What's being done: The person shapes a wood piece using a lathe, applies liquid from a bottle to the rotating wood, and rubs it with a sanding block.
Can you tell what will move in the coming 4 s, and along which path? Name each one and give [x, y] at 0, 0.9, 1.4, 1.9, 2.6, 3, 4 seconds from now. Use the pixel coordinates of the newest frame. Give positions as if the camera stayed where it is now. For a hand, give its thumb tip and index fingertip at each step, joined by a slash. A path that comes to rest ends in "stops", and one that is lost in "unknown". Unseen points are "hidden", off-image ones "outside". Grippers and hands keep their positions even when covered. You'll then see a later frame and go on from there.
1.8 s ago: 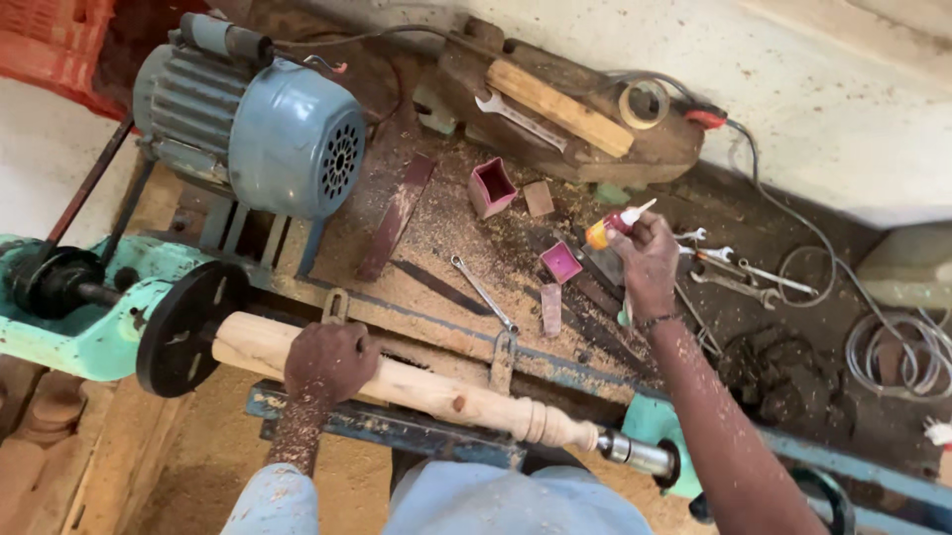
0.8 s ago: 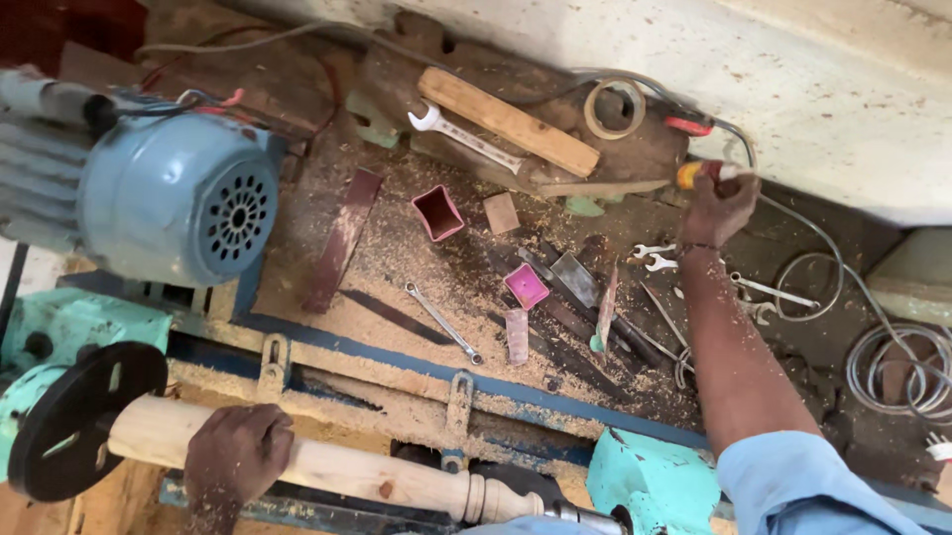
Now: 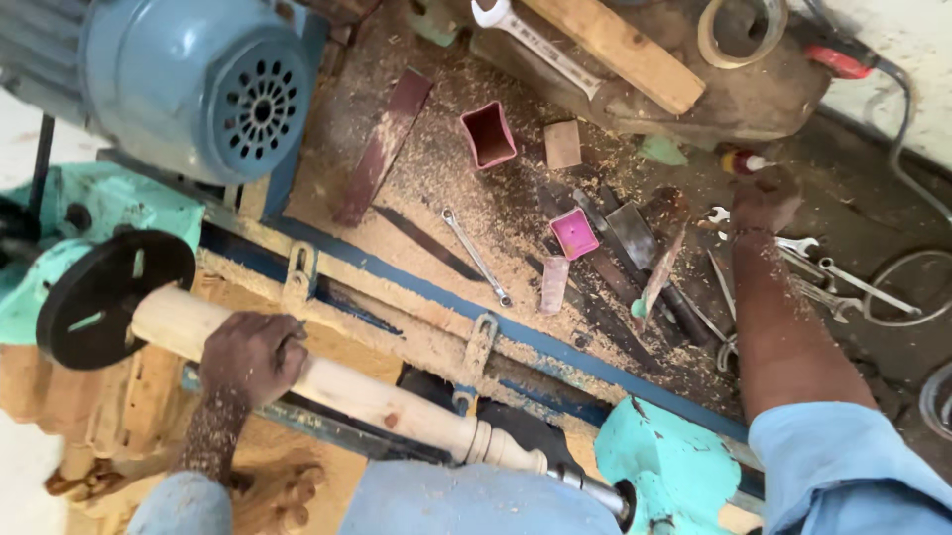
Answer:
left hand: [293, 341]/[293, 334] [276, 318]/[268, 314] [275, 326]/[262, 324] [296, 415]/[320, 346] [323, 443]/[367, 378] [320, 429]/[355, 375] [319, 411]/[306, 348]
right hand: [741, 164]/[763, 159] [448, 394]/[470, 389] [397, 431]/[444, 383] [403, 407]/[439, 397] [410, 400]/[440, 397] [404, 412]/[430, 384] [339, 452]/[361, 407]

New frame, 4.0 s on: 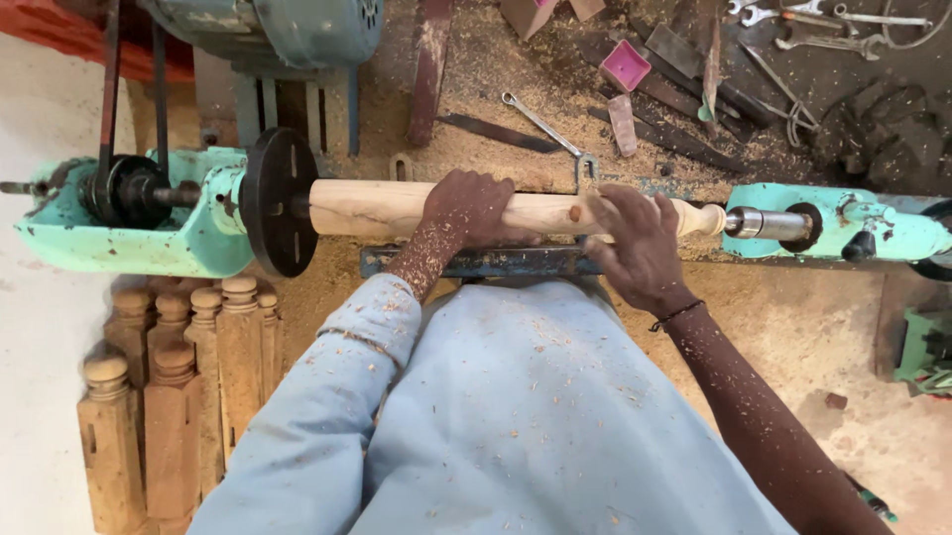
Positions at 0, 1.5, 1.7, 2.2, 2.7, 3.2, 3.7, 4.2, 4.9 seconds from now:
right hand: [588, 246]/[589, 197] [568, 240]/[586, 190] [572, 217]/[581, 189] [577, 240]/[580, 194] [571, 249]/[581, 194] [571, 242]/[572, 202] [566, 252]/[575, 199] stops

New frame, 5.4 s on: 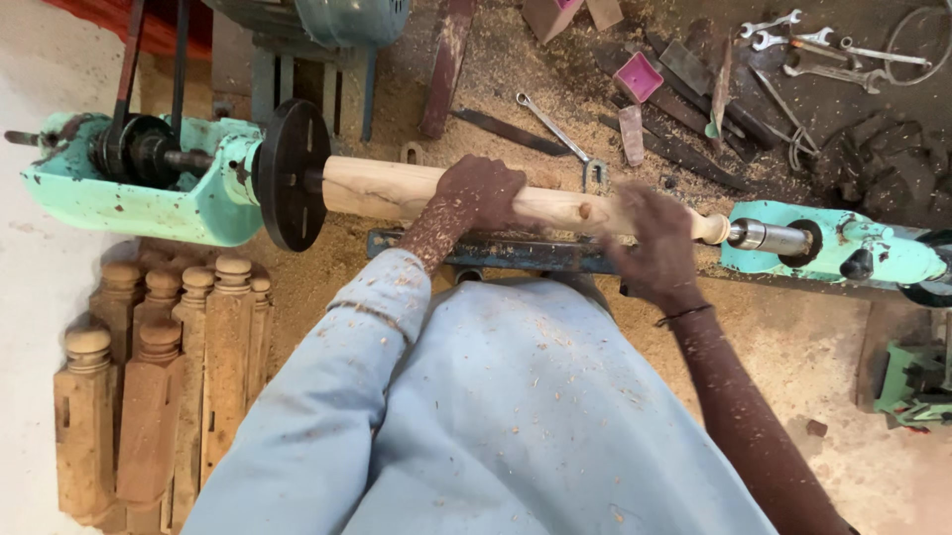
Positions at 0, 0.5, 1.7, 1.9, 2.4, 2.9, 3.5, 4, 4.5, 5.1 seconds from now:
left hand: [543, 232]/[506, 196] [463, 177]/[428, 168] [448, 165]/[433, 171] [451, 156]/[437, 162] [466, 151]/[450, 148] [469, 154]/[450, 153] [446, 177]/[371, 165] [437, 180]/[358, 172] stops
right hand: [598, 236]/[616, 189] [622, 231]/[636, 198] [591, 248]/[598, 208] [638, 247]/[643, 206] [714, 267]/[704, 227] [644, 250]/[648, 209] [637, 248]/[647, 212] stops

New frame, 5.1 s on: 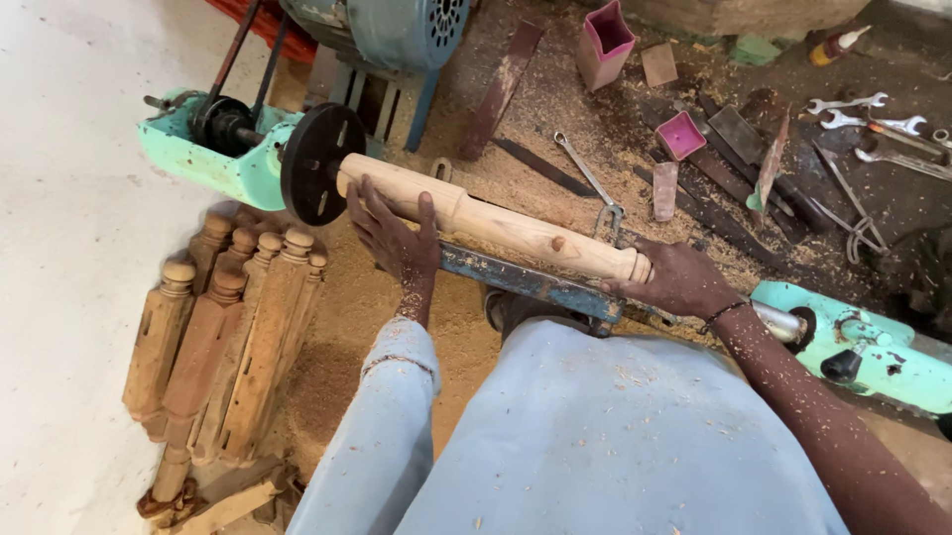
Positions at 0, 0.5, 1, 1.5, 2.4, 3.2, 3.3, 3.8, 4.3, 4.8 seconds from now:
left hand: [425, 193]/[363, 176] [418, 193]/[362, 176] [419, 192]/[363, 176] [419, 194]/[363, 176] [415, 194]/[364, 177] [415, 194]/[362, 176] [415, 194]/[363, 176] [492, 219]/[465, 187] [550, 264]/[530, 205] [551, 275]/[525, 221]
right hand: [606, 291]/[636, 257] [607, 291]/[640, 271] [609, 293]/[637, 265] [608, 295]/[635, 267] [609, 294]/[638, 273] [607, 295]/[632, 267] [606, 292]/[632, 266] [610, 295]/[631, 257] [630, 300]/[652, 267] [629, 305]/[646, 271]

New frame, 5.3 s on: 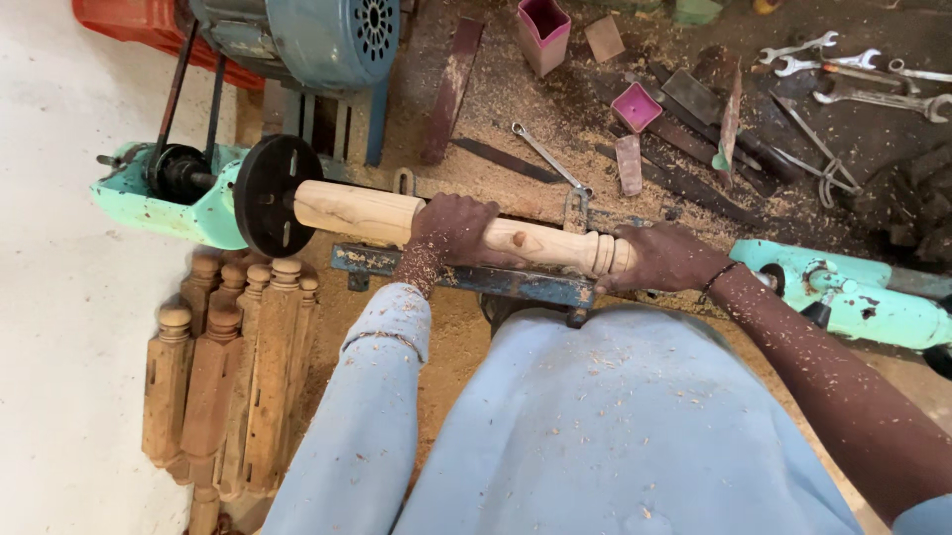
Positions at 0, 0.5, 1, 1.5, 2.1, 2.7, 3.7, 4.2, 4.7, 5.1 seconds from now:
left hand: [518, 272]/[477, 225] [523, 267]/[484, 218] [520, 265]/[481, 216] [517, 261]/[479, 215] [519, 263]/[476, 220] [517, 240]/[471, 226] [501, 213]/[487, 209] [499, 212]/[484, 213] stops
right hand: [600, 295]/[618, 246] [648, 292]/[653, 258] [608, 289]/[602, 222] [527, 279]/[544, 240] [564, 252]/[588, 233] [561, 252]/[585, 238] [531, 284]/[536, 225] [536, 231]/[555, 237] [610, 189]/[626, 174] [623, 171]/[636, 170]

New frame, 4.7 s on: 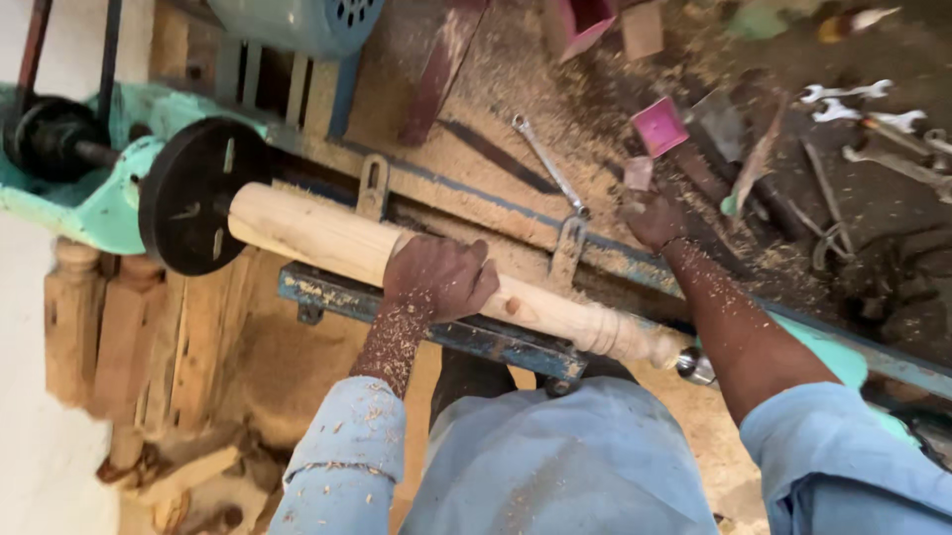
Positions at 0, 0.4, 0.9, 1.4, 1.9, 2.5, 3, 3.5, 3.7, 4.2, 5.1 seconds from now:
pale pink folded sandpaper strip: [638, 175] [647, 193] [716, 271] [598, 349] [590, 315] [593, 307] [572, 153] stops
tan square sanding block: [643, 30] [643, 30] [643, 30] [643, 30] [643, 30] [643, 30] [643, 30] [643, 30] [643, 30] [645, 53] [722, 248]
left hand: [489, 268]/[470, 266] [493, 268]/[477, 267] [498, 274]/[480, 271] [491, 312]/[475, 278] [409, 286]/[398, 237] [407, 294]/[399, 248] [415, 266]/[396, 234] [426, 249]/[408, 226] [425, 255]/[402, 242] [426, 260]/[401, 254] [444, 266]/[421, 234]
right hand: [615, 214]/[635, 195] [635, 200]/[648, 199] [708, 275]/[739, 245] [609, 365]/[608, 357] [589, 330]/[591, 302] [590, 314]/[601, 294] [654, 229]/[671, 207] [681, 140]/[669, 149] [668, 91]/[667, 92] [649, 54]/[670, 58] [726, 265]/[721, 246]

